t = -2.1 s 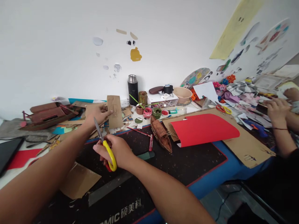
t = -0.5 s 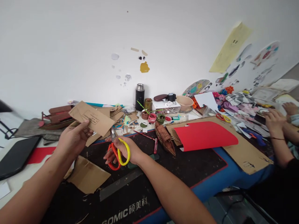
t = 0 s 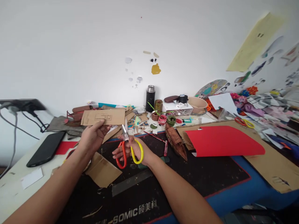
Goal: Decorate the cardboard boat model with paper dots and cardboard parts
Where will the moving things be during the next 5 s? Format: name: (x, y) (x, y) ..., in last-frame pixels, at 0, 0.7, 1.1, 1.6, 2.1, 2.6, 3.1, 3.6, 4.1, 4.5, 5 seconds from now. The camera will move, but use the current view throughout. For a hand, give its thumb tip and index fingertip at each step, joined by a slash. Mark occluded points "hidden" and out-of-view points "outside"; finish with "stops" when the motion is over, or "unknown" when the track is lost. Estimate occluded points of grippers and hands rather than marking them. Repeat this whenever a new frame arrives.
printed cardboard strip: (104, 117) (108, 120) (112, 124) (113, 124) (113, 125) (113, 125) (112, 125) (111, 126) (110, 126) stops
left hand: (107, 121)/(103, 118) (114, 123)/(111, 125) (119, 126)/(117, 127) (120, 126)/(118, 128) (120, 126)/(118, 127) (121, 127)/(118, 127) (121, 127)/(119, 128) (119, 127)/(118, 130) (119, 127)/(118, 133) (120, 128)/(119, 135) (120, 129)/(120, 132)
right hand: (128, 135)/(117, 140) (120, 140)/(119, 146) (119, 141)/(122, 149) (118, 142)/(123, 149) (117, 143)/(124, 150) (117, 143)/(125, 149) (118, 144)/(125, 149) (116, 146)/(122, 149) (112, 151)/(119, 148) (114, 147)/(121, 149) (117, 144)/(124, 151)

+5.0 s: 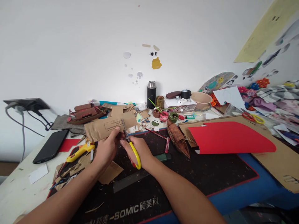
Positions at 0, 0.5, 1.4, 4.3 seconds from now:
right hand: (117, 141)/(125, 148) (114, 144)/(121, 147) (117, 141)/(125, 149) (113, 149)/(118, 144)

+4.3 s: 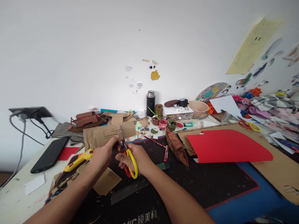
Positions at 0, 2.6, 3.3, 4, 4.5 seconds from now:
printed cardboard strip: (109, 134) (112, 139) (112, 137) (112, 135) (113, 119)
left hand: (117, 136)/(117, 148) (122, 139)/(122, 143) unknown
right hand: (113, 157)/(117, 153) (120, 147)/(121, 154) (122, 145)/(124, 155) (125, 143)/(128, 151) (126, 145)/(129, 153)

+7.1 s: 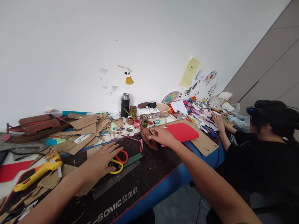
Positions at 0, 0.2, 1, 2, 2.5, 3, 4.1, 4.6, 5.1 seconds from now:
small square cardboard piece: (93, 152) (93, 152) (93, 152) hidden hidden hidden (88, 151) (99, 137) (108, 138)
small brown cardboard boat model: (149, 138) (149, 138) (140, 134) (113, 143) (115, 143) (114, 141) (119, 139) stops
left hand: (113, 167)/(123, 149) (113, 166)/(122, 151) (105, 162)/(118, 156) (105, 160)/(112, 155) (108, 157)/(113, 154) (104, 153)/(108, 150) (87, 157)/(93, 141) (99, 143)/(97, 128) (109, 144)/(110, 128)
right hand: (149, 136)/(152, 133) (152, 140)/(152, 137) (147, 134)/(144, 133) (117, 145)/(118, 143) (120, 145)/(118, 142) (122, 142)/(118, 142) (123, 144)/(119, 145) (122, 144)/(118, 145) (115, 133)/(114, 138)

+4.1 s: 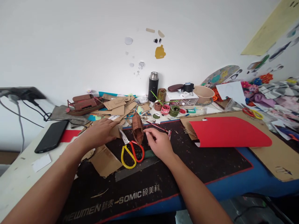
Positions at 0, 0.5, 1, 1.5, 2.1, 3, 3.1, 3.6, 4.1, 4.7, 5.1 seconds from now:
small square cardboard piece: (115, 131) (123, 121) (130, 124) (136, 123) (130, 121) (113, 122) (114, 124) (131, 125) (134, 126) (136, 127) (136, 127)
left hand: (114, 137)/(121, 122) (123, 127)/(122, 111) (131, 131)/(134, 114) (132, 125)/(129, 128) (127, 123)/(123, 128) (113, 118)/(106, 127) (113, 119)/(105, 128) (129, 130)/(127, 131) (130, 124)/(126, 127) (132, 125)/(126, 130) (132, 126)/(126, 131)
right hand: (147, 133)/(143, 132) (146, 132)/(142, 132) (138, 120)/(138, 124) (142, 118)/(143, 124) (141, 116)/(141, 121) (156, 119)/(158, 129) (158, 121)/(161, 131) (146, 123)/(146, 129) (141, 123)/(142, 127) (147, 125)/(145, 128) (149, 123)/(147, 127)

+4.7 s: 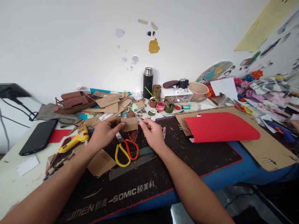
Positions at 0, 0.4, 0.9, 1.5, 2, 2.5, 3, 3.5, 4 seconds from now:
small square cardboard piece: (129, 124) (130, 125) (132, 125) (132, 124) (131, 123) (132, 125) (132, 125) (133, 126) (115, 110)
small brown cardboard boat model: (133, 133) (133, 133) (133, 133) (133, 133) (133, 133) (133, 133) (133, 133) (133, 133) (131, 126)
left hand: (125, 123)/(120, 128) (126, 123)/(120, 129) (127, 124)/(123, 129) (127, 124)/(123, 128) (127, 123)/(121, 128) (127, 124)/(123, 129) (127, 125)/(123, 129) (129, 125)/(124, 130) (112, 113)/(107, 121)
right hand: (141, 122)/(139, 126) (143, 120)/(142, 124) (143, 120)/(141, 124) (143, 121)/(141, 124) (143, 121)/(141, 124) (142, 122)/(141, 124) (141, 125)/(140, 125) (141, 127)/(140, 127) (134, 128)/(133, 131)

